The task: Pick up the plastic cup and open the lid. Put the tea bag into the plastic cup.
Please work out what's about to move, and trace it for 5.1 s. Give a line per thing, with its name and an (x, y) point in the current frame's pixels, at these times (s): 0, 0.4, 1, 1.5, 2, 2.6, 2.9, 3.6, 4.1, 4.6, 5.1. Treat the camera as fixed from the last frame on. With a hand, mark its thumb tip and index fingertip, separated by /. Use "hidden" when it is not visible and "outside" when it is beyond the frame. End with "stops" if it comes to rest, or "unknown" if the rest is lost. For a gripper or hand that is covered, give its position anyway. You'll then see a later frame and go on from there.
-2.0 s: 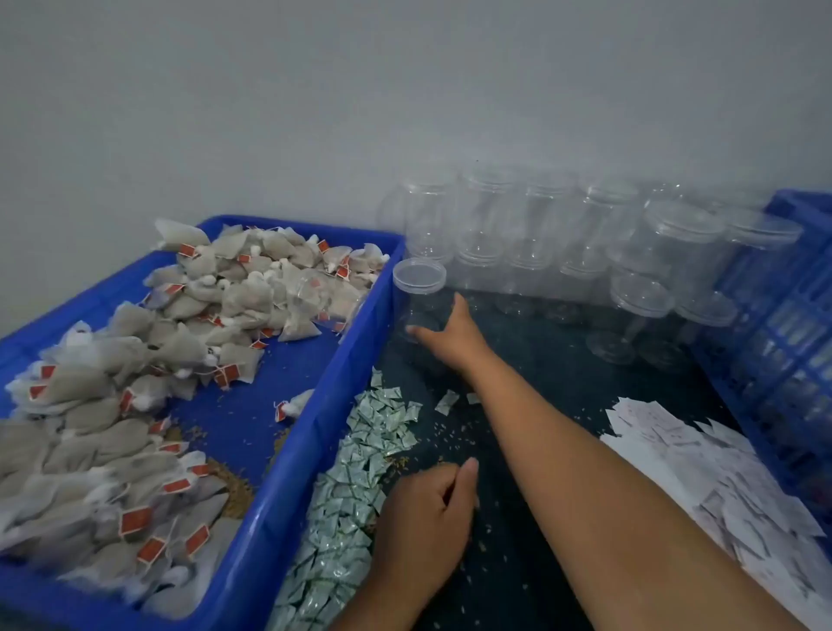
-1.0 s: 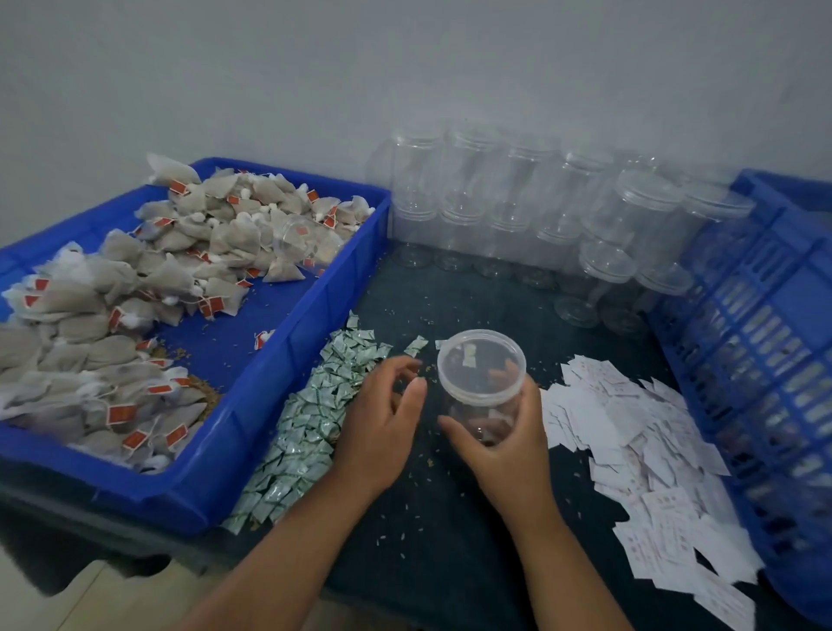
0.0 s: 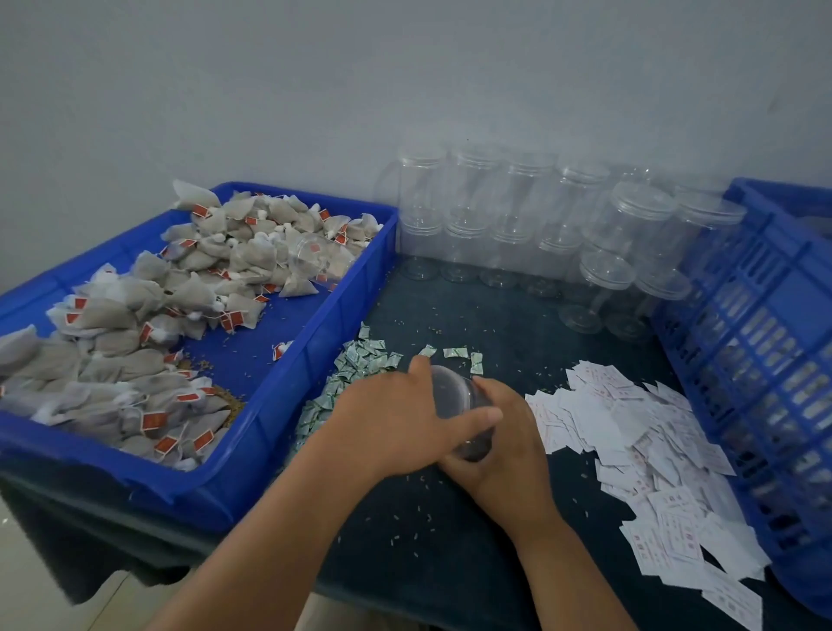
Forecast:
clear plastic cup: (468, 423) (475, 412) (479, 412) (482, 406) (461, 414) (458, 410) (467, 407) (457, 410) (463, 412) (471, 403) (473, 402)
round clear plastic lid: (445, 397) (448, 381) (454, 382) (415, 435) (405, 437) stops
bunch of tea bags: hidden hidden hidden hidden hidden (209, 396) (255, 351) (373, 308) (458, 359) (464, 375) (468, 415)
left hand: (494, 418)/(436, 353) (490, 388)/(446, 357) (485, 396)/(464, 352) (405, 404)/(396, 376) (224, 341)/(190, 315) (236, 415)/(194, 401) (272, 359)/(268, 337) (398, 279)/(386, 261) (464, 354)/(473, 300) (472, 357)/(490, 316) (499, 362)/(480, 336)
right hand: (434, 445)/(473, 381) (442, 430)/(486, 373) (450, 427)/(498, 370) (446, 437)/(502, 372) (429, 458)/(477, 379) (425, 457)/(469, 382) (425, 449)/(477, 379) (421, 453)/(467, 378) (428, 446)/(474, 377) (437, 430)/(480, 377) (438, 431)/(481, 377)

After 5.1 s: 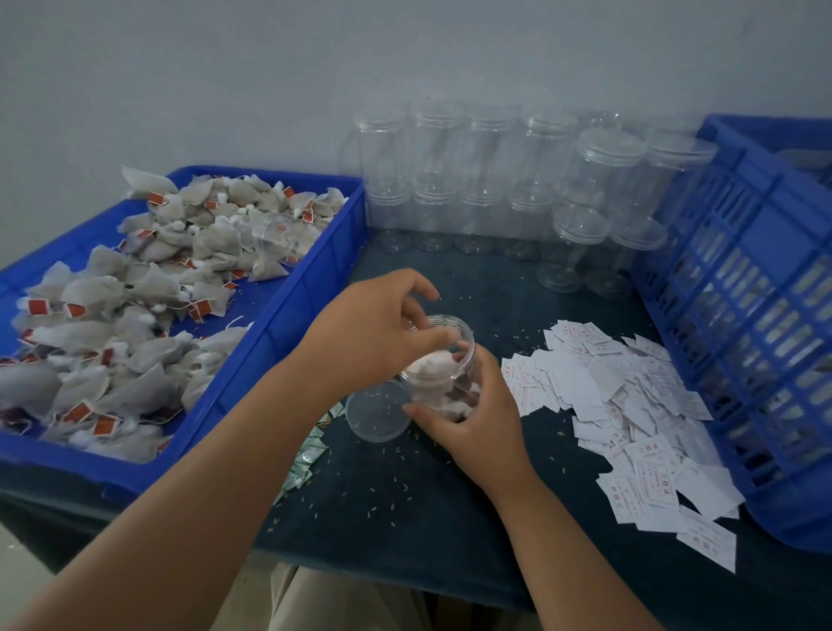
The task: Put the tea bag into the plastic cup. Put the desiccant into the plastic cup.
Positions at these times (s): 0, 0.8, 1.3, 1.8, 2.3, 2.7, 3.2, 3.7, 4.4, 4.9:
clear plastic cup: (439, 370) (437, 372) (432, 371) (435, 374) (442, 366) (454, 360) (507, 358) (582, 350) (523, 372) (514, 373)
bunch of tea bags: (435, 384) (442, 396) (440, 395) (444, 402) (447, 393) (458, 388) (509, 385) (578, 377) (525, 399) (515, 401)
tea bag: hidden (237, 345) (244, 237) (431, 382) (438, 377) (449, 367) (503, 366) hidden hidden hidden
white paper label: hidden hidden hidden hidden hidden hidden hidden (496, 397) (528, 371) (509, 367)
left hand: (458, 326)/(439, 302) (223, 366)/(208, 361) (234, 233)/(244, 249) (425, 353)/(425, 372) (351, 353)/(345, 348) (373, 295)/(376, 294) (442, 295)/(452, 296) (503, 396)/(488, 383) (519, 339)/(542, 346) (426, 411)/(387, 374)
right hand: (405, 402)/(448, 344) (400, 416)/(439, 347) (398, 414)/(435, 349) (400, 413)/(439, 348) (406, 406)/(445, 347) (413, 399)/(466, 331) (464, 397)/(521, 328) (536, 366)/(596, 337) (477, 400)/(524, 342) (475, 408)/(530, 343)

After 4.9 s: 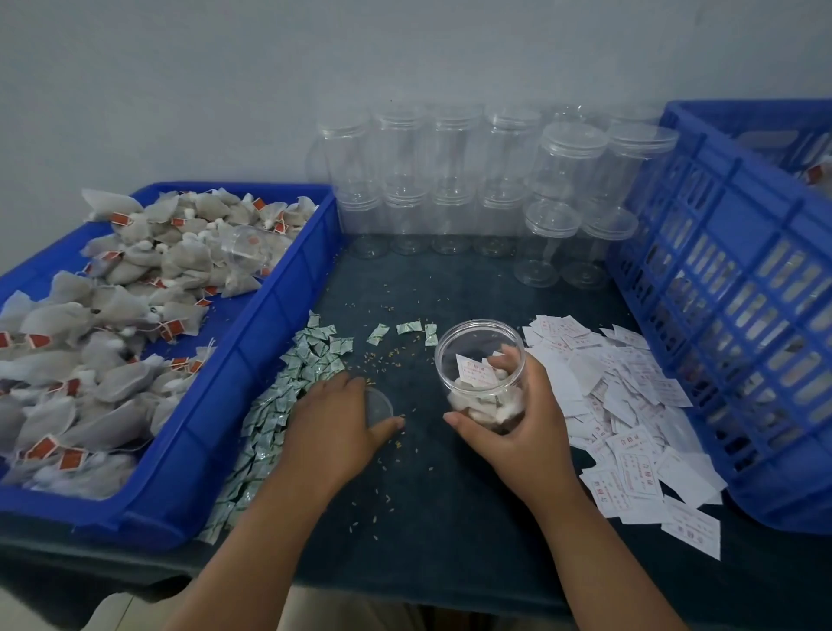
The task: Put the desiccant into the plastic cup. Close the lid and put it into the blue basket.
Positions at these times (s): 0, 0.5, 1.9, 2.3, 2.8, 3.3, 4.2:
clear plastic cup: (482, 377) (437, 409) (470, 414) (452, 450) (456, 440) (472, 410) (510, 369)
round clear plastic lid: (368, 414) (388, 352) (456, 379) (451, 393) (455, 381) (458, 375) (510, 342)
bunch of tea bags: (485, 406) (447, 439) (479, 434) (447, 475) (451, 474) (481, 435) hidden
white paper label: (477, 372) (433, 408) hidden hidden hidden hidden hidden
left hand: (403, 420)/(363, 384) (400, 321)/(396, 316) (499, 384)/(488, 373) (494, 408)/(507, 373) (496, 405)/(498, 355) (494, 387)/(496, 355) (562, 336)/(545, 281)
right hand: (447, 416)/(496, 346) (412, 454)/(436, 372) (432, 456)/(448, 395) (440, 450)/(436, 397) (447, 447)/(438, 397) (434, 451)/(447, 394) (451, 411)/(514, 298)

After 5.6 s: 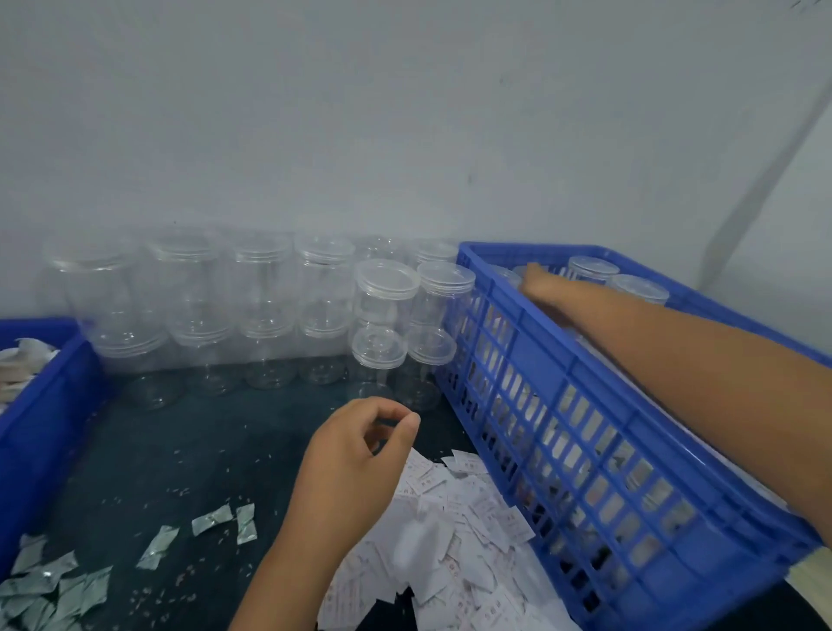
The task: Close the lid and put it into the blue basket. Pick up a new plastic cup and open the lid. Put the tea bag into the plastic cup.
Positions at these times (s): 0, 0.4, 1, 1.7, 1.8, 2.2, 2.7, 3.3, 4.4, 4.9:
clear plastic cup: (383, 310) (383, 310) (384, 306) (287, 620) outside outside outside outside outside outside
round clear plastic lid: (387, 277) (387, 277) (379, 273) (271, 560) (276, 581) outside outside outside outside outside
left hand: (410, 414)/(412, 423) (402, 428)/(405, 435) (259, 563)/(244, 616) (182, 572)/(230, 537) (181, 582)/(222, 522) outside/(342, 566) (311, 616)/(211, 599) outside/(236, 628) outside/(171, 592) outside
right hand: (514, 281)/(526, 284) (443, 283)/(447, 277) (357, 304)/(394, 276) outside/(315, 487) outside/(331, 513) outside/(279, 593) outside/(271, 605) outside/(279, 602) outside/(286, 596) outside/(270, 598)

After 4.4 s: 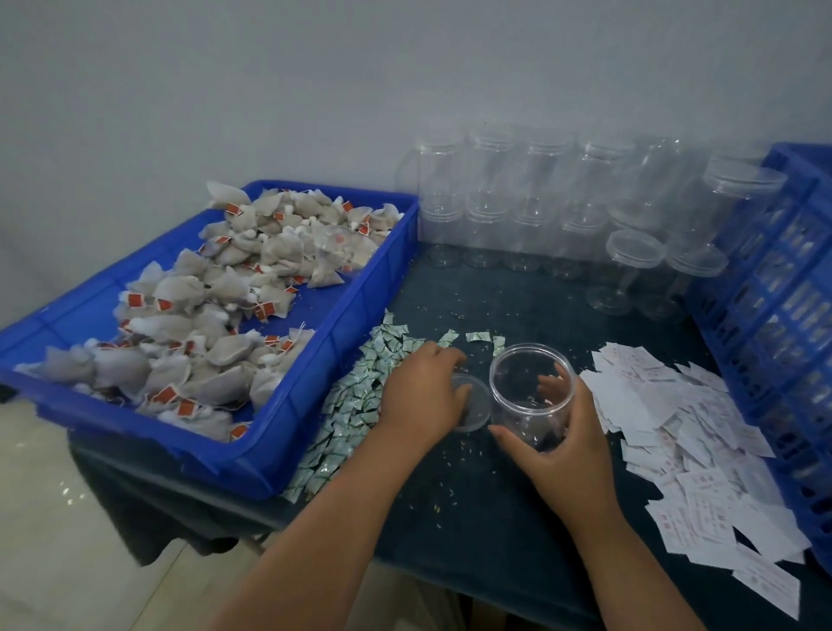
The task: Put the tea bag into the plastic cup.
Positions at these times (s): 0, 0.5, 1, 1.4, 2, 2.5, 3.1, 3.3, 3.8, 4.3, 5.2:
clear plastic cup: (532, 398) (523, 403) (525, 402) (527, 402) (515, 403) (529, 402) (529, 401) (528, 400) (529, 397) (531, 403) (521, 404)
bunch of tea bags: hidden hidden (312, 323) (304, 261) (499, 212) (531, 323) (525, 342) (524, 358) (521, 356) (527, 411) (517, 422)
left hand: (468, 382)/(462, 353) (286, 312)/(315, 293) (307, 314)/(293, 338) (280, 247)/(287, 270) (474, 211)/(482, 220) (522, 289)/(530, 309) (534, 319)/(521, 331) (542, 353)/(512, 345) (537, 333)/(528, 332) (533, 388)/(552, 358) (295, 354)/(306, 347)
right hand: (491, 434)/(546, 361) (482, 448)/(530, 365) (484, 446)/(533, 367) (484, 441)/(535, 363) (482, 442)/(531, 365) (493, 431)/(544, 361) (493, 427)/(544, 359) (495, 425)/(541, 360) (496, 423)/(543, 364) (496, 423)/(543, 361) (482, 450)/(527, 370)

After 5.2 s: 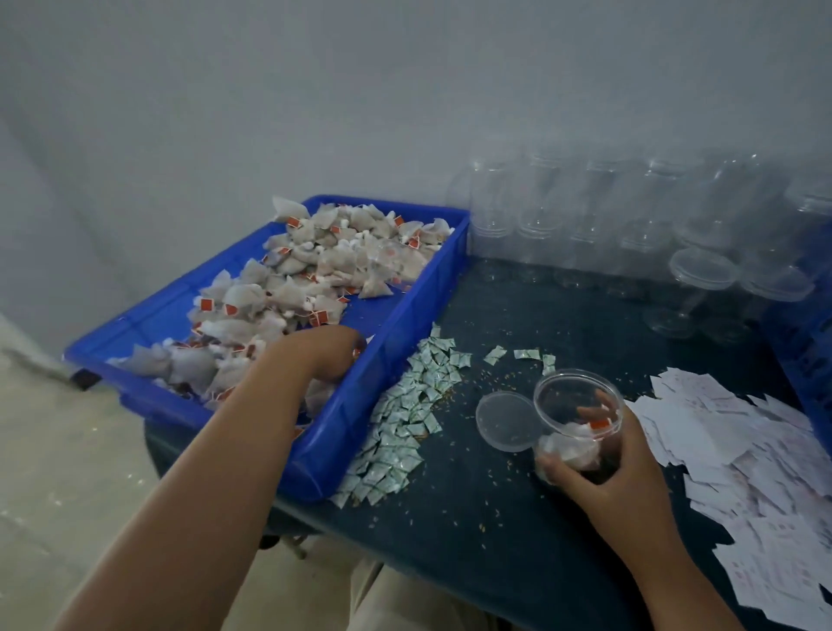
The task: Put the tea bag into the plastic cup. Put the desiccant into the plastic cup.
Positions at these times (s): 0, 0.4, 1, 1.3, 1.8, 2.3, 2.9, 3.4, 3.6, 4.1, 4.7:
clear plastic cup: (576, 427) (579, 423) (574, 426) (585, 426) (580, 425) (576, 425) (585, 424) (758, 416) (735, 412) (726, 410) (697, 408)
bunch of tea bags: (572, 446) (574, 442) (572, 447) (581, 449) (579, 449) (575, 449) (586, 450) (742, 443) (721, 440) (712, 437) (682, 434)
tea bag: hidden (362, 332) (545, 329) (583, 422) (576, 424) (572, 425) (587, 428) (746, 420) (725, 417) (714, 416) (687, 416)
white paper label: hidden hidden hidden hidden hidden hidden hidden (615, 426) (617, 427) (623, 429) (601, 357)
left hand: (349, 362)/(358, 355) (360, 340)/(345, 341) (555, 329)/(540, 313) (593, 391)/(591, 380) (482, 360)/(485, 358) (432, 376)/(437, 376) (590, 412)/(579, 382) (620, 440)/(605, 425) (624, 436)/(610, 429) (608, 428)/(614, 422) (592, 358)/(596, 333)
right hand: (535, 471)/(584, 392) (538, 468)/(590, 393) (537, 466)/(582, 390) (544, 454)/(590, 384) (542, 461)/(589, 389) (538, 466)/(581, 389) (543, 458)/(597, 383) (696, 407)/(802, 406) (676, 408)/(775, 406) (666, 407)/(759, 402) (648, 412)/(726, 385)

